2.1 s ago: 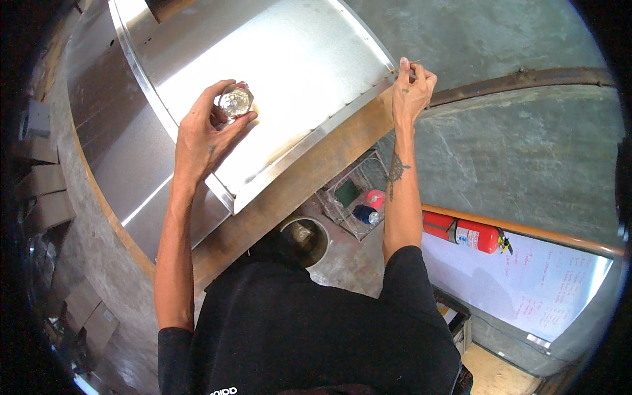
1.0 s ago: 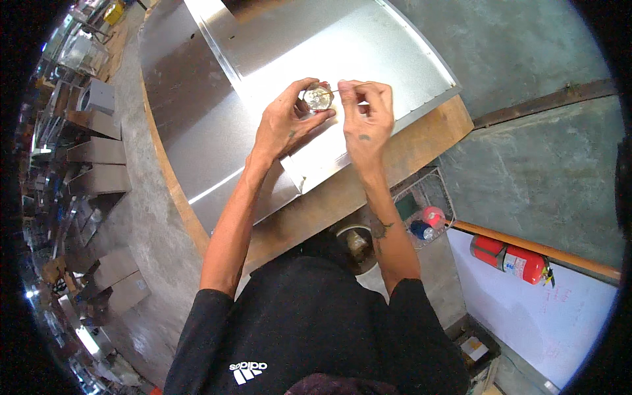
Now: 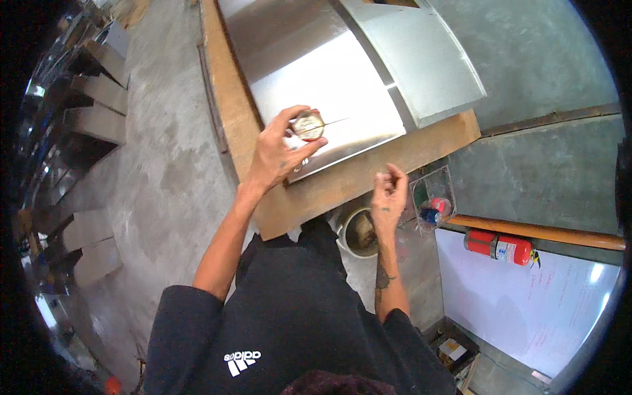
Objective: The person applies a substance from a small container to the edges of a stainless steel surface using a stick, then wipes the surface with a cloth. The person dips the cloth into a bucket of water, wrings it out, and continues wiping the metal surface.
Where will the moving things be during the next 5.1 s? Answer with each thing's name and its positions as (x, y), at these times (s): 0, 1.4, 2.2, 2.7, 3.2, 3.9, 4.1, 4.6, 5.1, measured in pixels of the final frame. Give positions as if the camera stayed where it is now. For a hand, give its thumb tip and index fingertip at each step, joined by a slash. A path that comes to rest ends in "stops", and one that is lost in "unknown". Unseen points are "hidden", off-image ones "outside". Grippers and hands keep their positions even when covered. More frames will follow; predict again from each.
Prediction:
small round container: (308, 125) (208, 145) hidden hidden hidden hidden hidden hidden hidden
thin applicator stick: (324, 124) (214, 146) hidden hidden hidden hidden hidden hidden hidden
left hand: (323, 143)/(309, 111) (209, 152)/(210, 139) (266, 168)/(272, 160) (235, 159)/(235, 157) (161, 173)/(155, 175) (220, 210)/(222, 207) (262, 256)/(266, 251) (323, 239)/(330, 240) (316, 242)/(318, 236)
right hand: (379, 175)/(389, 165) (196, 216)/(208, 210) (215, 213)/(226, 207) (207, 216)/(219, 211) (203, 228)/(210, 229) (251, 307)/(252, 307) (266, 315)/(265, 314) (316, 291)/(315, 291) (339, 254)/(342, 253)

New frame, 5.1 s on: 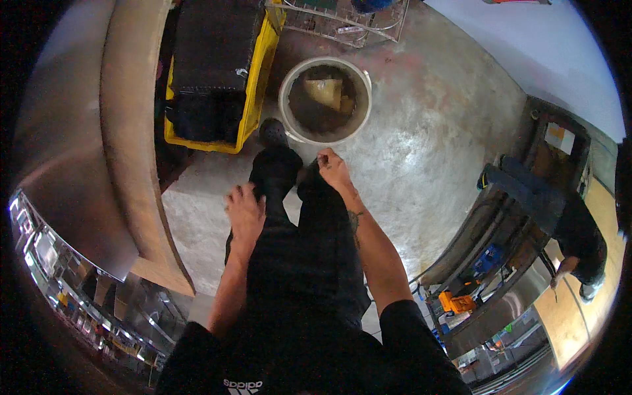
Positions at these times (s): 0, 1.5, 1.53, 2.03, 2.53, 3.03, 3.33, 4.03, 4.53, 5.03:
tan cloth: (326, 93) (347, 89) (346, 90) (331, 92) (331, 88) (326, 90) (324, 93) stops
left hand: (265, 200)/(258, 192) (327, 95)/(329, 83) (324, 92)/(327, 81) (322, 89)/(332, 79) (318, 79)/(325, 70) (331, 70)/(332, 76) (331, 77)/(332, 78) (333, 81)/(333, 86) (335, 77)/(338, 77) (329, 78)/(329, 81)
right hand: (321, 160)/(322, 154) (363, 90)/(359, 86) (368, 90)/(364, 86) (345, 80)/(326, 78) (347, 79)/(328, 77) (331, 82)/(317, 88) (310, 96)/(312, 99) (313, 99)/(317, 98) (319, 92)/(313, 93) (310, 101)/(314, 101)

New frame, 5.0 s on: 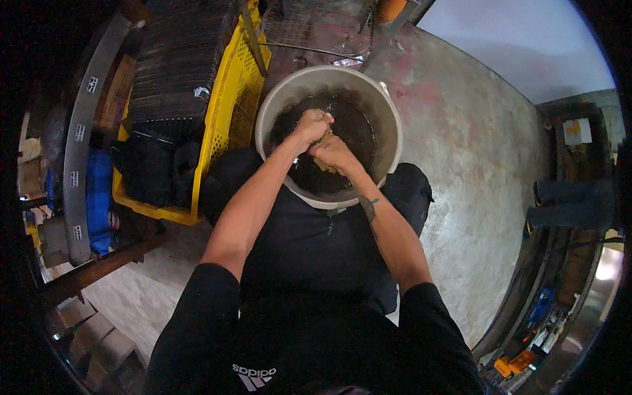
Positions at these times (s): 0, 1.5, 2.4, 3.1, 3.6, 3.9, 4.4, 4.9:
tan cloth: (323, 144) (324, 138) (333, 139) (322, 135) (317, 136) (332, 125) (333, 133) (321, 133)
left hand: (330, 117)/(332, 122) (331, 105)/(334, 110) (344, 95)/(360, 96) (329, 96)/(334, 107) (317, 100)/(321, 105) (344, 83)/(356, 87) (341, 94)/(347, 101) (315, 102)/(321, 98)
right hand: (308, 153)/(313, 154) (308, 145)/(312, 151) (318, 129)/(313, 141) (308, 145)/(316, 148) (313, 143)/(325, 135) (322, 138)/(326, 144) (311, 144)/(317, 145) (314, 138)/(326, 132)

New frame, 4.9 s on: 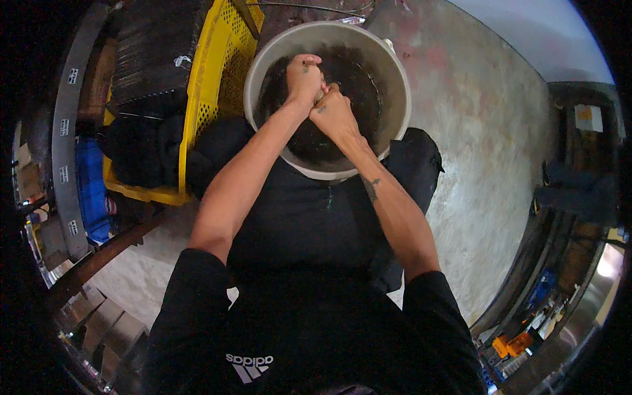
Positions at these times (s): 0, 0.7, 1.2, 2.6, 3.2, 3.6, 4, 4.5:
tan cloth: (320, 95) (319, 93) (327, 96) (317, 89) (317, 90) (318, 83) (320, 82) (304, 99)
left hand: (313, 61)/(319, 58) (325, 62)/(332, 61) (349, 60)/(368, 63) (316, 38)/(324, 58) (307, 39)/(319, 58) (313, 27)/(322, 51) (326, 27)/(329, 52) (297, 38)/(305, 62)
right hand: (312, 101)/(325, 94) (309, 107)/(313, 110) (312, 102)/(320, 120) (309, 93)/(314, 94) (310, 93)/(317, 92) (313, 86)/(315, 85) (303, 90)/(318, 74) (331, 114)/(326, 92)

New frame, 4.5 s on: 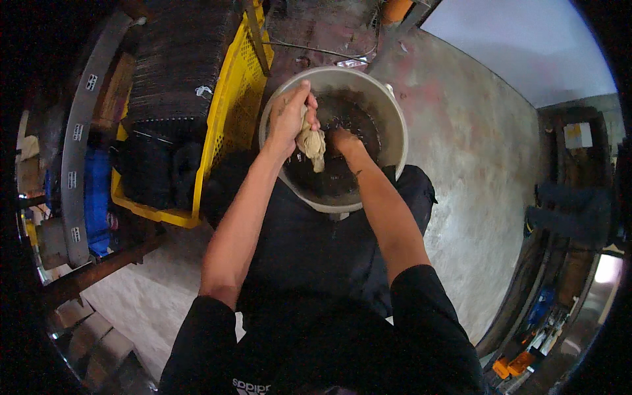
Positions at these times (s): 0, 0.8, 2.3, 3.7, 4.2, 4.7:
grey-white rag: hidden (343, 123) (346, 126) (355, 111) (355, 111) (344, 125)
left hand: (307, 82)/(313, 104) (302, 77)/(307, 91) (311, 82)/(316, 97) (305, 78)/(310, 91) stops
right hand: (330, 152)/(326, 130) (336, 135)/(336, 120) (346, 106)/(344, 107) (337, 106)/(337, 112) (344, 97)/(345, 122) (340, 98)/(338, 106)

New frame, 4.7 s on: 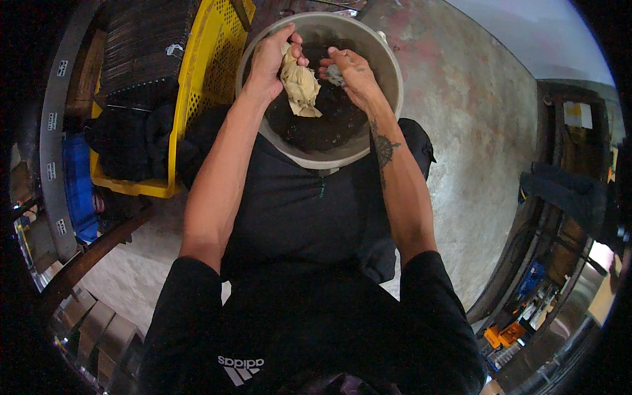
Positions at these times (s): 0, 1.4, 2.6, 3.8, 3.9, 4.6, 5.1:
tan cloth: (300, 84) outside hidden hidden hidden hidden hidden
grey-white rag: (335, 75) hidden (459, 358) hidden hidden hidden hidden
right hand: (331, 47)/(328, 56) (416, 54)/(394, 62) (472, 326)/(461, 316) unknown

